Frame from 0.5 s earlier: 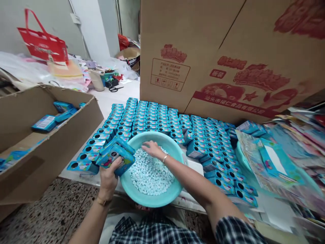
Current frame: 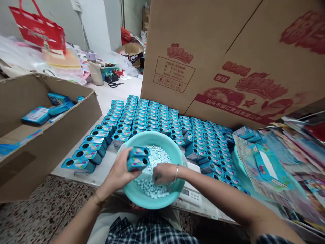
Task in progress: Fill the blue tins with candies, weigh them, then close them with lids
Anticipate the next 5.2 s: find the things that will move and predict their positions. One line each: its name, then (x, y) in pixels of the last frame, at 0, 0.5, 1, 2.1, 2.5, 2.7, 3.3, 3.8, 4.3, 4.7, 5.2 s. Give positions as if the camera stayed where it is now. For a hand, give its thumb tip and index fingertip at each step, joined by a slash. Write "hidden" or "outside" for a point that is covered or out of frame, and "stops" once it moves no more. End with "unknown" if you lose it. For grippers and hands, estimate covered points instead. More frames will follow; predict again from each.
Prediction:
blue candy tin: (139, 152) (154, 171) (153, 163) (151, 152) (155, 151) (154, 153) (153, 151) (134, 150) (130, 148) (134, 148) (150, 156)
blue candy tin: (138, 163) (154, 181) (153, 172) (151, 161) (155, 160) (154, 162) (153, 160) (136, 160) (133, 157) (136, 158) (151, 167)
handful of pale blue candies: hidden hidden (159, 164) (163, 156) (168, 154) (168, 156) (168, 157) (165, 160) (163, 162) (161, 164) (167, 157)
left hand: (139, 169)/(137, 151) (146, 185)/(155, 170) (150, 179)/(153, 164) (152, 164)/(153, 147) (157, 165)/(153, 147) (157, 165)/(153, 149) (154, 165)/(150, 151) (143, 163)/(131, 148) (141, 160)/(129, 150) (142, 160)/(132, 146) (152, 170)/(149, 151)
right hand: (155, 183)/(155, 182) (156, 161)/(159, 158) (161, 153)/(158, 153) (172, 137)/(162, 142) (178, 138)/(167, 141) (179, 139)/(168, 141) (174, 140)/(162, 138) (142, 179)/(143, 168) (134, 179)/(133, 182) (158, 152)/(156, 155) (173, 144)/(169, 144)

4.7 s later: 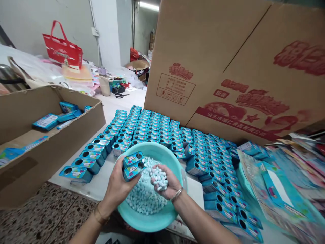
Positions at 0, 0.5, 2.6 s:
blue candy tin: (133, 160) (148, 169) (128, 160)
blue candy tin: (134, 170) (148, 181) (127, 172)
handful of pale blue candies: (159, 179) (165, 171) (155, 183)
left hand: (139, 173)/(131, 157) (150, 184)/(147, 164) (136, 177)/(127, 159)
right hand: (157, 165)/(155, 168) (172, 158)/(168, 158) (149, 172)/(148, 177)

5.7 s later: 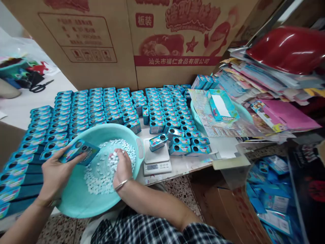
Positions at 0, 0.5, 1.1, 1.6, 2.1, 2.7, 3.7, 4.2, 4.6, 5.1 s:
blue candy tin: (158, 142) (158, 142) (160, 138) (159, 141) (157, 141) (159, 139) (122, 131) outside hidden hidden
handful of pale blue candies: (115, 159) (133, 151) (170, 131) (177, 130) (203, 135) (192, 134) hidden hidden hidden (153, 139)
right hand: (120, 150)/(117, 150) (137, 137)/(133, 141) (180, 118)/(174, 126) (182, 119)/(180, 126) (206, 125)/(204, 133) (195, 124)/(193, 132) unknown

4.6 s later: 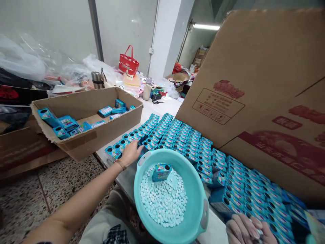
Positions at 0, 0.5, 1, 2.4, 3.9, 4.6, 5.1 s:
blue candy tin: (161, 172) (164, 169) (220, 199) (231, 233) (237, 234) (241, 237) (230, 230)
handful of pale blue candies: hidden (259, 238) outside outside (265, 243) hidden hidden
left hand: (143, 146)/(141, 143) (167, 170)/(169, 156) (240, 199)/(239, 191) outside/(238, 216) outside/(245, 218) (222, 211)/(236, 214) (231, 228)/(246, 218)

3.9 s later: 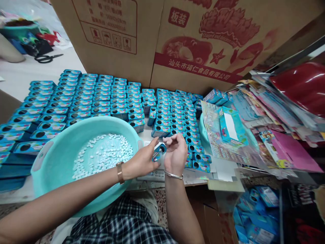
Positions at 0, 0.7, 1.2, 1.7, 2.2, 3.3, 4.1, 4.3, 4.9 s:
left hand: (158, 162)/(162, 137) (142, 147)/(153, 140) (151, 153)/(159, 138) (159, 154)/(160, 135) (102, 133)/(101, 118) (60, 174)/(61, 159) (98, 169)/(98, 154) (109, 160)/(110, 144) (150, 146)/(172, 151)
right hand: (180, 133)/(175, 139) (198, 144)/(197, 141) (185, 134)/(180, 138) (177, 136)/(171, 136) (183, 132)/(176, 133) (147, 131)/(145, 137) (186, 137)/(184, 143) (195, 140)/(194, 145) (219, 163)/(219, 166)

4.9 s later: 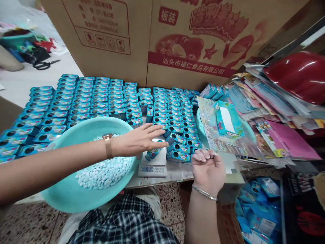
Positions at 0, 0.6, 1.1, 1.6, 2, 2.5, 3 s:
blue candy tin: (153, 152) (157, 149) (175, 149) (176, 146) (174, 143) (156, 148) (154, 148)
handful of pale blue candies: hidden (187, 145) (182, 149) (182, 147) (184, 144) (195, 147) hidden
left hand: (147, 142)/(168, 145) (159, 159)/(157, 145) (176, 152)/(179, 145) (175, 151)/(182, 144) (170, 148)/(174, 141) (155, 155)/(156, 136) (114, 152)/(111, 132)
right hand: (214, 154)/(214, 158) (194, 141)/(192, 144) (188, 138)/(186, 140) (189, 138)/(187, 140) (190, 138)/(188, 140) (201, 139)/(198, 145) (176, 144)/(173, 145)

